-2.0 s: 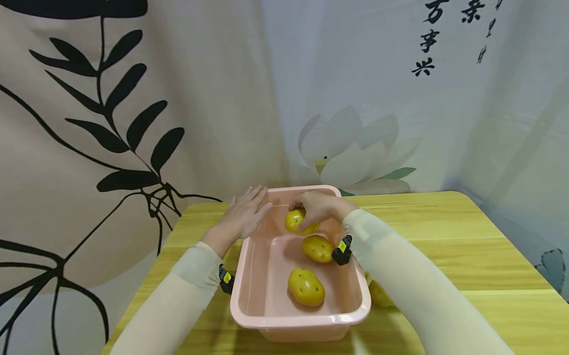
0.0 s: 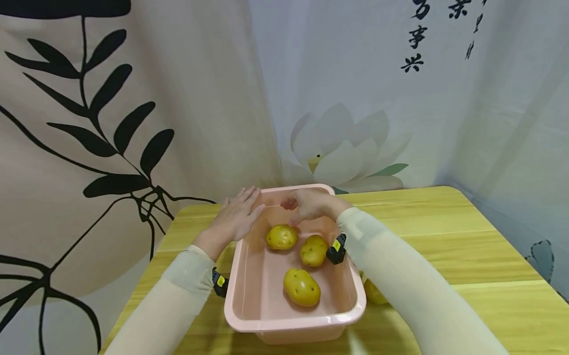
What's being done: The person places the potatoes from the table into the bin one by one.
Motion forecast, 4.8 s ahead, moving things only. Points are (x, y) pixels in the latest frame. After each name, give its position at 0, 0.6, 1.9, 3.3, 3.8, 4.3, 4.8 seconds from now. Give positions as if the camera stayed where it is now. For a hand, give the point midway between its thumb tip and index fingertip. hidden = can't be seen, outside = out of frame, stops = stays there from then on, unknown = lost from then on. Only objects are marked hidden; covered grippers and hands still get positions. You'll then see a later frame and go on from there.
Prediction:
yellow potato: (374, 293) (374, 293) (374, 293) (374, 293) (374, 293) (374, 293) (387, 288)
right hand: (281, 214) (278, 210) (328, 198) (386, 238) (385, 252) (382, 263) (376, 274)

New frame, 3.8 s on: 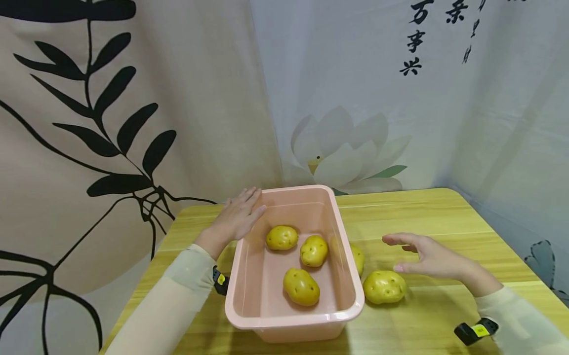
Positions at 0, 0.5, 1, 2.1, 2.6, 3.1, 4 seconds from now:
yellow potato: (385, 287) (385, 287) (384, 284) (384, 284) (387, 284) (387, 278) (390, 255)
right hand: (384, 252) (381, 263) (375, 274) (373, 282) (374, 284) (375, 277) (380, 253)

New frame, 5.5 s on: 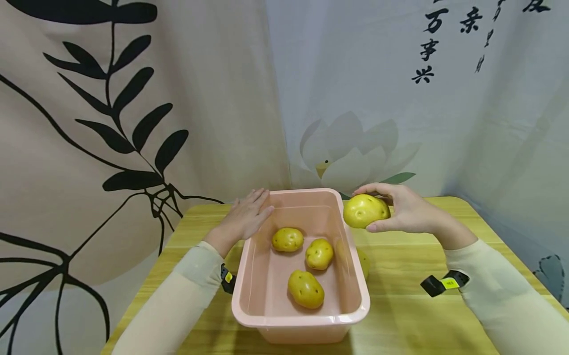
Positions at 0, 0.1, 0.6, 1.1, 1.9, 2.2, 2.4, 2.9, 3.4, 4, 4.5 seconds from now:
yellow potato: (366, 211) (363, 209) (334, 198) (314, 189) (300, 197) (298, 205) (297, 212) (299, 223) (301, 240) (285, 262) (285, 262)
right hand: (357, 212) (352, 209) (323, 197) (304, 188) (290, 197) (288, 204) (287, 210) (290, 225) (291, 228) (288, 222) (288, 220)

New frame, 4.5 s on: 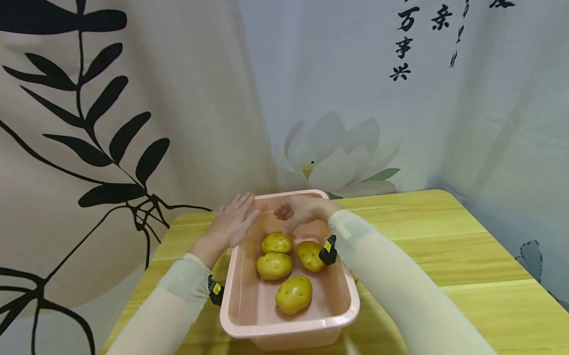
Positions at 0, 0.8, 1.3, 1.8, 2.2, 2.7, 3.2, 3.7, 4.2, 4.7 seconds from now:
right hand: (275, 223) (280, 202) (300, 198) (331, 201) (353, 210) (367, 217) (368, 223) (362, 232) (351, 241) (342, 249)

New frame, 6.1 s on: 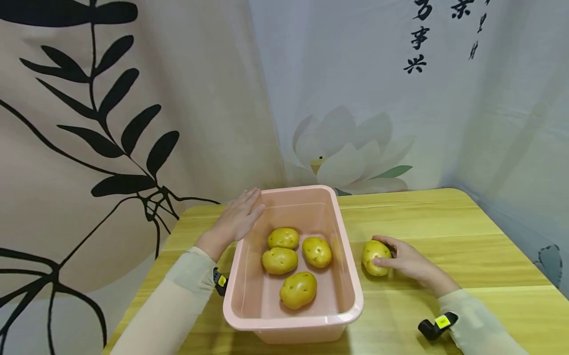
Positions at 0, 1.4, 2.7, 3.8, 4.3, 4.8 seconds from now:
yellow potato: (376, 257) (377, 257) (374, 254) (379, 244) (381, 234) (381, 219)
right hand: (367, 248) (365, 251) (364, 249) (369, 238) (371, 228) (371, 212)

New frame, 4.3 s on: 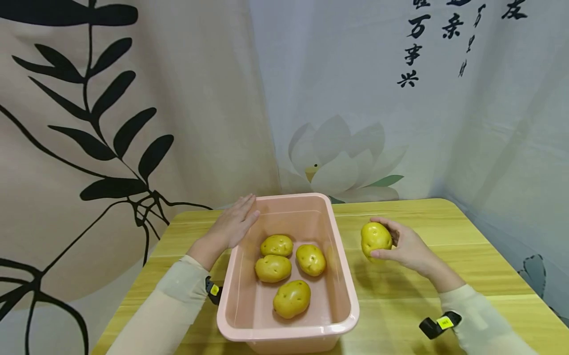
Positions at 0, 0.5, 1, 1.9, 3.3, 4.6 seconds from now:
yellow potato: (376, 242) (377, 226) (365, 214) (324, 199) (283, 213) (283, 259)
right hand: (366, 235) (367, 219) (354, 210) (313, 193) (274, 206) (268, 253)

